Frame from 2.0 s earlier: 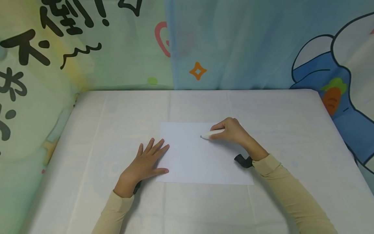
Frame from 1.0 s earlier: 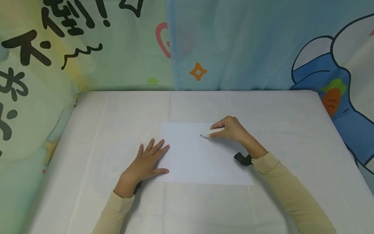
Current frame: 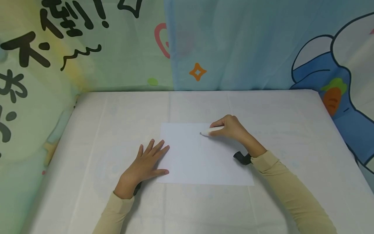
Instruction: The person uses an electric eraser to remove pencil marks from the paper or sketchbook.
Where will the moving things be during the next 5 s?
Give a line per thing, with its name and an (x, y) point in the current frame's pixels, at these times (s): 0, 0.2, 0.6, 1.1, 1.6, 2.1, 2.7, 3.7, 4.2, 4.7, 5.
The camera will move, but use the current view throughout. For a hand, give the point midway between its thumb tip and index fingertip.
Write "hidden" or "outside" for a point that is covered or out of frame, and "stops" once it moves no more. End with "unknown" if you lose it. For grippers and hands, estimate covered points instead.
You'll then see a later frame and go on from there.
white electric eraser: (213, 131) (213, 132) (213, 134) (213, 137) (213, 139) (213, 139) (212, 141) (213, 131) stops
right hand: (221, 129) (221, 130) (221, 132) (221, 137) (220, 139) (221, 139) (221, 140) (220, 129) stops

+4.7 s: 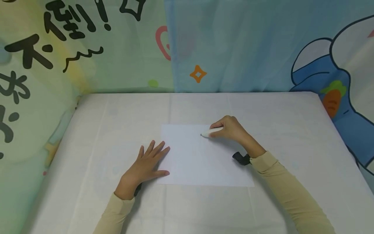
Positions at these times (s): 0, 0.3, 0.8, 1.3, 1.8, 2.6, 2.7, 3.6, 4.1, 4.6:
white electric eraser: (213, 132) (213, 132) (213, 132) (213, 136) (212, 141) (212, 141) (212, 142) (212, 131) stops
right hand: (221, 130) (220, 131) (221, 131) (220, 135) (221, 140) (221, 141) (221, 141) (220, 131) stops

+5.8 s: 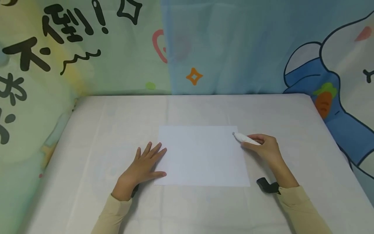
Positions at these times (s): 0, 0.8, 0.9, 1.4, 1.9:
white electric eraser: (247, 140) (260, 155) stops
left hand: (179, 158) (180, 158) (180, 158) (179, 158) (174, 141)
right hand: (253, 138) (266, 148) (265, 149) (264, 148) (264, 141)

